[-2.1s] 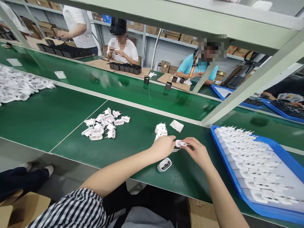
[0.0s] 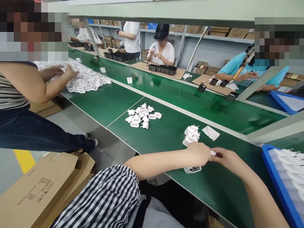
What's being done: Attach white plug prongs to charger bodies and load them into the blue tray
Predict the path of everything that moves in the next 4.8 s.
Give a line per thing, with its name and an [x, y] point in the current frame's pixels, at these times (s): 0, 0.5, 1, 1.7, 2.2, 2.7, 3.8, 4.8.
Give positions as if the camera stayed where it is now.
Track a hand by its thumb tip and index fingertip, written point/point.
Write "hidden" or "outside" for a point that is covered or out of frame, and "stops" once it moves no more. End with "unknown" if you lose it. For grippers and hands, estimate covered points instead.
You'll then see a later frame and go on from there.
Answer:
white charger body: [212, 155] [192, 151] stops
white charger body: [192, 168] [192, 168] [192, 168] [192, 166] [191, 164] [190, 163] [194, 166] [191, 163]
white plug prong cap: [213, 153] [193, 150] stops
white plug prong cap: hidden [148, 123] [171, 140] [208, 166] [200, 161] [188, 169] [196, 164] [193, 161]
left hand: [200, 157]/[201, 154] [149, 128]/[151, 125] [170, 139]/[170, 133] [190, 167]/[190, 156] [189, 167]/[193, 156] [189, 170]/[194, 156] [192, 168]/[196, 158] [188, 171]/[182, 150]
right hand: [207, 156]/[205, 154] [201, 156]/[199, 148] [202, 166]/[197, 158] [205, 161]/[208, 165] [197, 167]/[199, 160] [196, 173]/[191, 162] [197, 166]/[193, 159] [195, 167]/[192, 157]

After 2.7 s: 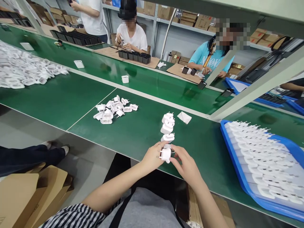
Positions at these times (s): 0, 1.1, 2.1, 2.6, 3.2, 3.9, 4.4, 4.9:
white assembled charger: [168, 117] [168, 117] [168, 117] [167, 117] [173, 117] [204, 130] stops
white assembled charger: [169, 122] [169, 122] [169, 122] [168, 122] [174, 123] [206, 136] stops
white assembled charger: [167, 129] [167, 129] [167, 129] [167, 127] [175, 128] [208, 141] stops
white charger body: [168, 137] [168, 137] [168, 137] [168, 133] [177, 134] [209, 148] stops
white charger body: [167, 149] [171, 150] [169, 148] [167, 140] [176, 140] [209, 155] stops
white charger body: [125, 79] [125, 79] [125, 79] [125, 79] [125, 79] [177, 92] [171, 109] [159, 133]
white plug prong cap: [169, 136] [169, 136] [169, 136] [168, 132] [179, 134] hidden hidden hidden
white plug prong cap: [166, 155] [172, 148] [170, 147] [167, 139] [176, 140] hidden hidden hidden
left hand: [167, 155]/[170, 142] [169, 153]/[172, 143] [167, 156]/[160, 138] [169, 147]/[159, 121] [176, 144]/[174, 120] [181, 106]/[176, 94] [172, 113]/[172, 108] [137, 109]/[136, 104]
right hand: [172, 157]/[167, 148] [174, 150]/[169, 144] [172, 151]/[169, 143] [179, 108]/[173, 109] [181, 107]/[175, 113] [228, 120]/[216, 123] [221, 119]/[213, 123] unknown

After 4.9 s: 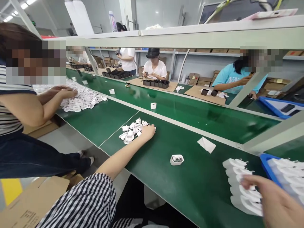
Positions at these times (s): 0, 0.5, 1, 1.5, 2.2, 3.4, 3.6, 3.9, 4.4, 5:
white charger body: [177, 160] [178, 162] [177, 160] [176, 159] [184, 164] [184, 164] [184, 164] [184, 164] [184, 164] [194, 160]
white charger body: [153, 106] [153, 106] [153, 106] [153, 106] [178, 112] [170, 164] [175, 167] [172, 165] [172, 168] [173, 168]
white plug prong cap: [153, 128] [180, 157] [178, 157] [179, 158] [175, 171] [175, 171] hidden hidden hidden hidden
white plug prong cap: hidden [151, 135] [151, 135] [151, 135] [151, 135] [168, 152] [177, 166] [174, 164] stops
left hand: [155, 132]/[155, 127] [179, 161]/[178, 158] [178, 162]/[177, 156] [174, 166]/[173, 161] [179, 117]/[174, 111] [164, 153]/[169, 147] [174, 170]/[175, 155] [172, 169]/[174, 161] [171, 170]/[171, 164] [168, 173]/[167, 167]

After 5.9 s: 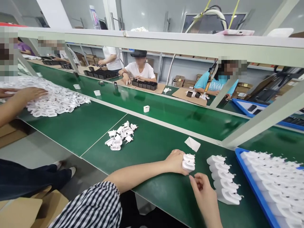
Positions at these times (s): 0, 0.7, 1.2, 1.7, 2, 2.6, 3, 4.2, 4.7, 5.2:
white charger body: [189, 158] [202, 161] stops
white charger body: [188, 166] [202, 168] stops
white charger body: [146, 109] [156, 110] [164, 159] [164, 165] [165, 164] [165, 162] [166, 163] [170, 167] [172, 171] [173, 171]
white plug prong cap: hidden hidden hidden [138, 140] [173, 169] [166, 160] [167, 160] [171, 165] [172, 169] [173, 169]
left hand: [189, 175]/[188, 160] [156, 111]/[155, 108] [166, 167]/[165, 156] [135, 143]/[140, 144] [169, 166]/[169, 167] [163, 165]/[165, 155] [166, 164]/[165, 159] [171, 172]/[172, 162] [168, 170]/[164, 171] [168, 172]/[165, 169]

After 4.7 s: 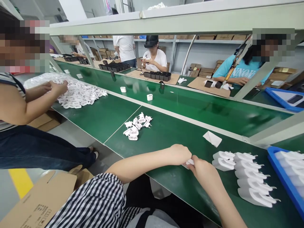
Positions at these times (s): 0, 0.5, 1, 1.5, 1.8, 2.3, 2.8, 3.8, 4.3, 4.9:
white charger body: [190, 163] [190, 164] [189, 163] [189, 163] [188, 163] [188, 162] [188, 162] [198, 172] [223, 178] [224, 174]
white charger body: [150, 98] [150, 98] [150, 98] [150, 98] [150, 98] [150, 98] [150, 98] [150, 98] [210, 112] [183, 159]
white plug prong cap: [190, 161] [191, 162] [190, 161] [190, 162] [190, 161] [189, 160] [189, 160] [200, 171] [225, 178] hidden
left hand: [185, 162]/[182, 163] [186, 164]/[182, 161] [185, 163]/[182, 161] [185, 164]/[182, 161] [188, 166]/[181, 161] [185, 164]/[180, 161] [187, 167]/[185, 157] [192, 146]/[193, 140] [204, 117]/[202, 114] [155, 131]/[155, 124]
right hand: [190, 163]/[190, 164] [191, 164]/[190, 163] [190, 164]/[193, 164] [189, 164]/[192, 165] [188, 163]/[191, 165] [189, 164]/[189, 165] [189, 163]/[188, 161] [204, 176]/[199, 168] [229, 181]/[225, 175] [212, 184]/[209, 179]

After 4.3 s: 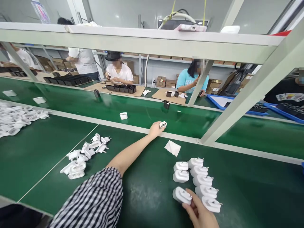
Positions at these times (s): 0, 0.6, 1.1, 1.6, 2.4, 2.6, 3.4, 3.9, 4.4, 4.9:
white charger body: [181, 167] [181, 167] [181, 167] [181, 167] [181, 167] [181, 167] [181, 167] [181, 167] [182, 165] [196, 156]
white charger body: [181, 177] [181, 177] [181, 177] [181, 177] [181, 177] [181, 177] [181, 177] [181, 177] [183, 175] [197, 167]
white charger body: [182, 196] [181, 191] [181, 191] [181, 191] [181, 191] [181, 191] [181, 191] [181, 191] [184, 185] [198, 180]
white charger body: [163, 125] [136, 191] [138, 189] [139, 187] [139, 187] [141, 187] [141, 186] [184, 208] [186, 196] [199, 195]
white plug prong cap: hidden [101, 146] [144, 191] [140, 183] [139, 184] [141, 184] [142, 182] [184, 206] [186, 195] [200, 194]
left hand: [163, 129]/[162, 125] [108, 158]/[109, 148] [137, 191]/[139, 181] [141, 192]/[140, 177] [140, 192]/[139, 182] [139, 193]/[141, 181] [138, 197]/[136, 195] [187, 223]/[171, 172] [190, 209]/[179, 161] [202, 199]/[193, 151]
right hand: [186, 199]/[184, 190] [162, 220]/[163, 209] [141, 205]/[145, 186] [144, 185]/[139, 180] [143, 186]/[139, 181] [143, 187]/[139, 181] [146, 192]/[145, 192] [192, 220]/[185, 202] [193, 171]/[193, 160] [205, 163]/[201, 150]

